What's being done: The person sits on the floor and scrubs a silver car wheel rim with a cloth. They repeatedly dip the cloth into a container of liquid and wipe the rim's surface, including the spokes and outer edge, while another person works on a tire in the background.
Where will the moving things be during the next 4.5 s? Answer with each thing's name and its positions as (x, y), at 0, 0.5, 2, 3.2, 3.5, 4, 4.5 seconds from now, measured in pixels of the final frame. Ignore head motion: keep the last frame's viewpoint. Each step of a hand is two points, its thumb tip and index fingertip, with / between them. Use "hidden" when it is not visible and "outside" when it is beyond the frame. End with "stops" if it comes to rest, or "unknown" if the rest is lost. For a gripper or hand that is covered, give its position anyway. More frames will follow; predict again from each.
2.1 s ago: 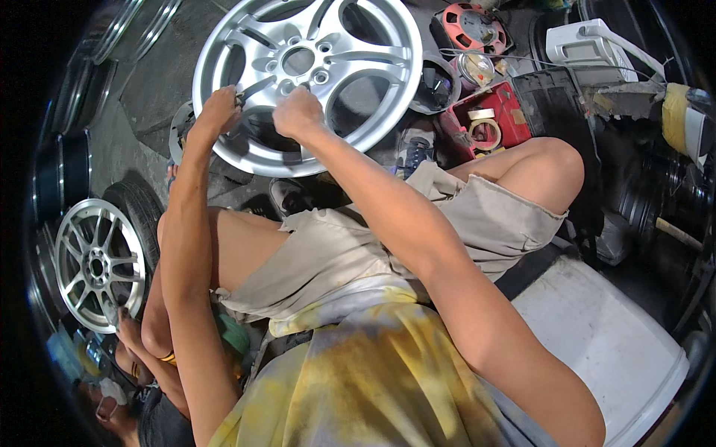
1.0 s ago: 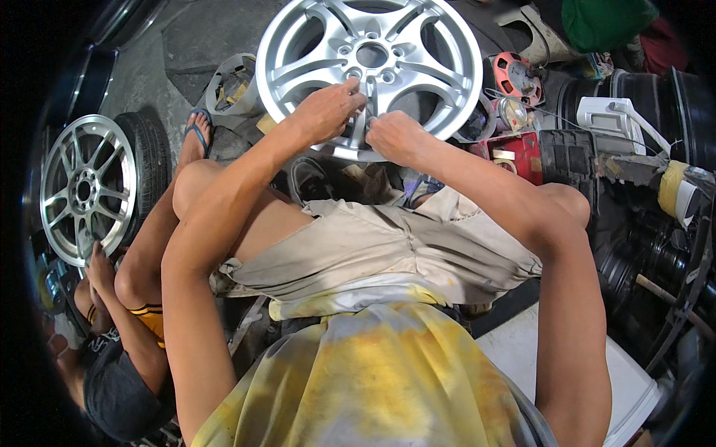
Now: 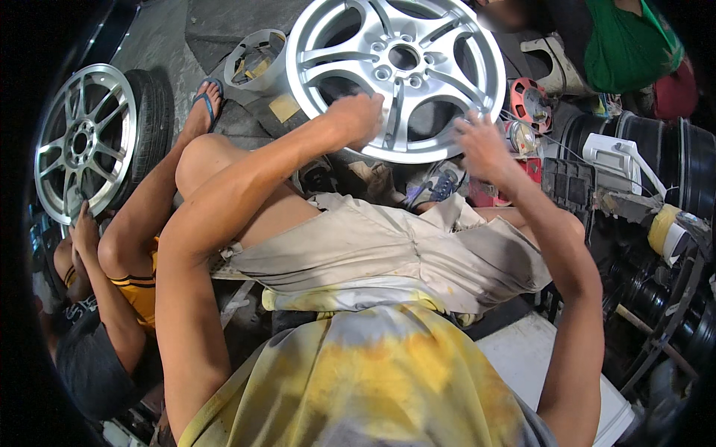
small brown cloth: hidden hidden (390, 182) (346, 86) (301, 47) (305, 34) (336, 86)
gray sandpaper piece: (461, 130) (417, 151) (435, 140) (464, 103) (469, 103) (437, 84) (437, 83)
left hand: (375, 124)/(370, 109) (376, 115)/(388, 108) (385, 160)/(388, 157) (351, 61)/(346, 67) (302, 21)/(299, 30) (300, 6)/(299, 20) (387, 81)/(349, 76)
right hand: (463, 159)/(450, 136) (423, 174)/(424, 153) (444, 162)/(436, 145) (456, 108)/(463, 101) (460, 107)/(468, 102) (447, 101)/(451, 92) (442, 100)/(448, 93)

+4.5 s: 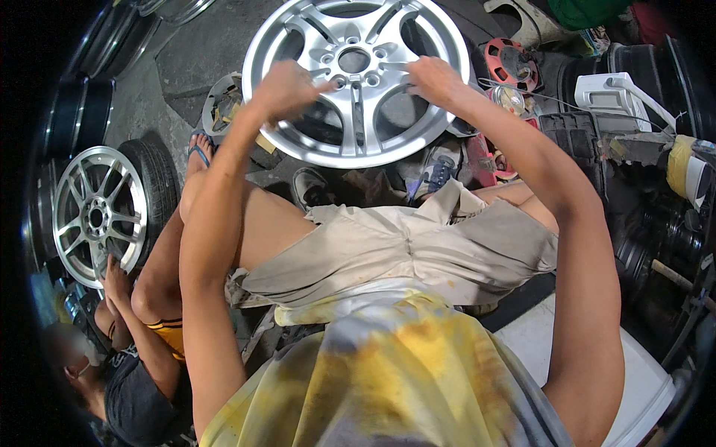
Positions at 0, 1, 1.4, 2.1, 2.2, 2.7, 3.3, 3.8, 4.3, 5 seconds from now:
silver five-spoke wheel rim: (354, 61) (326, 19) (333, 34) (327, 66) (330, 64) stops
small brown cloth: (293, 112) (277, 66) (292, 105) (318, 167) (323, 163) (336, 144) (314, 54) (307, 85) (317, 101) (329, 88)
gray sandpaper piece: (397, 74) (460, 27) (473, 106) (433, 120) (433, 120) (436, 120) (542, 66) hidden hidden hidden
round gray plastic container: (463, 123) (463, 123) (465, 106) (452, 112) stops
left hand: (338, 91)/(304, 97) (282, 60)/(287, 44) (299, 134)/(304, 119) (326, 181)/(306, 164) (340, 173)/(316, 156) (340, 153)/(325, 146) (329, 63)/(315, 53) (316, 96)/(306, 92) (331, 108)/(321, 102) (339, 100)/(329, 93)
right hand: (407, 89)/(412, 80) (464, 28)/(465, 34) (469, 106)/(482, 107) (435, 135)/(433, 128) (435, 139)/(433, 132) (431, 140)/(433, 133) (539, 70)/(542, 61) (456, 113)/(457, 110) (441, 133)/(447, 129) (447, 116)/(451, 107)

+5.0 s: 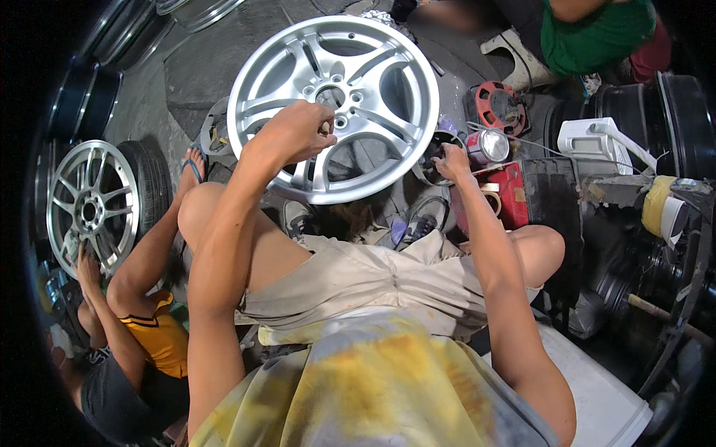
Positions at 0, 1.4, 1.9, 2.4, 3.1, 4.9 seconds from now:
small brown cloth: (326, 127) (394, 149) hidden hidden hidden (300, 151)
gray sandpaper piece: hidden (415, 181) (369, 180) (352, 181) (356, 190) (397, 176)
left hand: (333, 140)/(325, 132) (388, 125)/(395, 116) (373, 126)/(371, 145) (358, 127)/(351, 147) (289, 90)/(292, 104) (296, 143)/(301, 133)
right hand: (435, 157)/(440, 148) (422, 160)/(413, 151) (378, 153)/(366, 140) (361, 151)/(344, 143) (371, 193)/(364, 186) (382, 172)/(387, 170)

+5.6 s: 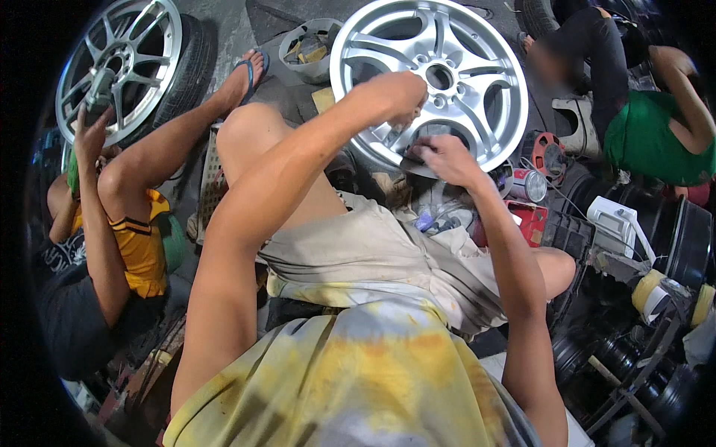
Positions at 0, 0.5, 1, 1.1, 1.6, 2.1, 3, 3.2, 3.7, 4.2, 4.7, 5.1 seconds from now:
silver five-spoke wheel rim: (439, 77) (439, 77) (443, 79) (443, 79) (456, 63) (460, 57) (467, 46) (464, 48) (457, 46) (470, 53) (464, 49) (443, 78)
small brown cloth: (403, 117) hidden hidden hidden (437, 122) (451, 91) (454, 50) (466, 52) (473, 43) (466, 44) (438, 77) (401, 165)
gray sandpaper piece: (418, 154) (522, 171) (429, 217) (404, 218) hidden hidden hidden hidden hidden hidden hidden (404, 214)
stained beige rag: (392, 190) (392, 190) (392, 190) (392, 190) (440, 169) (455, 159) (481, 141) (475, 136) (456, 101) (384, 100) (426, 171) hidden
left hand: (400, 119)/(410, 111) (482, 174)/(481, 171) (396, 165)/(407, 159) (397, 165)/(407, 158) (424, 133)/(439, 124) (446, 99)/(466, 89) (454, 61)/(471, 52) (461, 62)/(477, 53) (472, 54)/(482, 43) (469, 55)/(479, 45) (439, 89)/(455, 79) (398, 166)/(414, 156)
right hand: (427, 150)/(424, 149) (531, 161)/(520, 159) (431, 212)/(436, 217) (407, 211)/(413, 214) (443, 186)/(451, 181) (368, 135)/(365, 124) (475, 155)/(481, 145) (468, 142)/(476, 130) (459, 110)/(469, 97) (381, 115)/(382, 100) (427, 178)/(431, 170) (399, 217)/(406, 212)

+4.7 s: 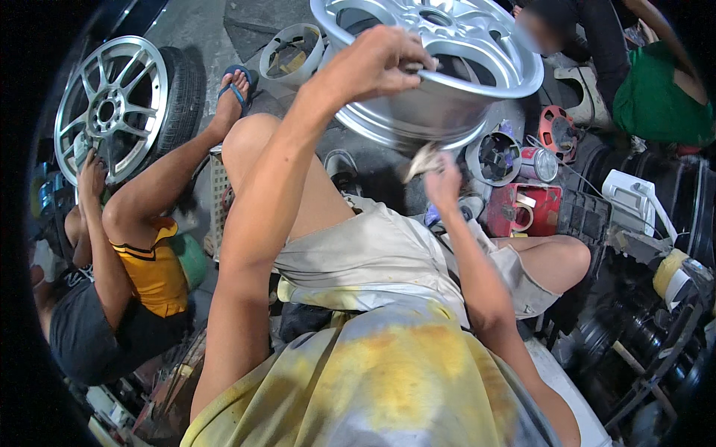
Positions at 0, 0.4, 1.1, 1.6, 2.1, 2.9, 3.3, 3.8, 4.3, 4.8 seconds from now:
silver five-spoke wheel rim: (436, 31) (423, 65) stops
small brown cloth: (409, 67) (395, 162) hidden hidden hidden (465, 145) (378, 45) (379, 9) (372, 16) (382, 10)
gray sandpaper piece: hidden (411, 208) (504, 165) (494, 156) (512, 123) (518, 139) (437, 97) (410, 108) (442, 99) (413, 105)
left hand: (412, 80)/(429, 65) (392, 163)/(406, 151) (451, 163)/(460, 160) (414, 164)/(418, 160) (430, 166)/(436, 163) (446, 162)/(448, 159) (381, 50)/(386, 45) (371, 10)/outside (368, 5)/(378, 2) (376, 0)/(381, 5)
right hand: (428, 169)/(432, 161) (406, 212)/(413, 206) (504, 167)/(501, 160) (501, 162)/(490, 141) (518, 131)/(507, 114) (518, 143)/(517, 131) (441, 112)/(440, 101) (419, 120)/(413, 108) (423, 123)/(420, 107) (419, 115)/(414, 100)

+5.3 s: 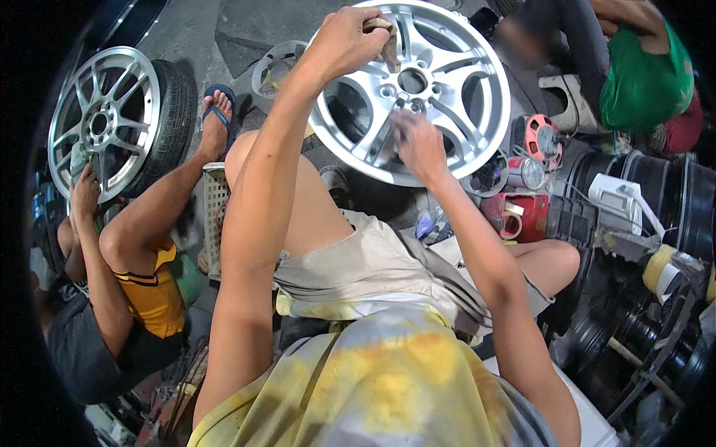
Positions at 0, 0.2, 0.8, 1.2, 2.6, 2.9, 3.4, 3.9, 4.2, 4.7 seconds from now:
silver five-spoke wheel rim: (413, 82) (413, 82) (413, 82) (413, 82) (413, 82) (413, 82) (413, 82) (413, 82) (413, 82) (430, 35)
small brown cloth: (386, 39) (365, 30) (385, 72) (393, 74) (384, 43) (380, 44) (367, 43) (375, 164) (382, 138) (398, 81)
gray sandpaper piece: (398, 121) (440, 117) (432, 117) (433, 115) (461, 134) (461, 134) (469, 140) (450, 122) (500, 161) (521, 120)
left hand: (377, 26)/(380, 32) (361, 26)/(363, 26) (374, 65)/(383, 63) (379, 66)/(393, 63) (378, 37)/(376, 36) (370, 31)/(372, 26) (363, 27)/(366, 20) (404, 141)/(390, 125) (389, 177)/(391, 167) (403, 94)/(403, 80)
right hand: (405, 133)/(400, 119) (421, 131)/(419, 119) (429, 135)/(428, 116) (430, 131)/(430, 119) (455, 139)/(464, 138) (452, 141)/(467, 141) (456, 141)/(472, 141) (442, 132)/(453, 125) (481, 152)/(494, 162) (533, 108)/(522, 112)

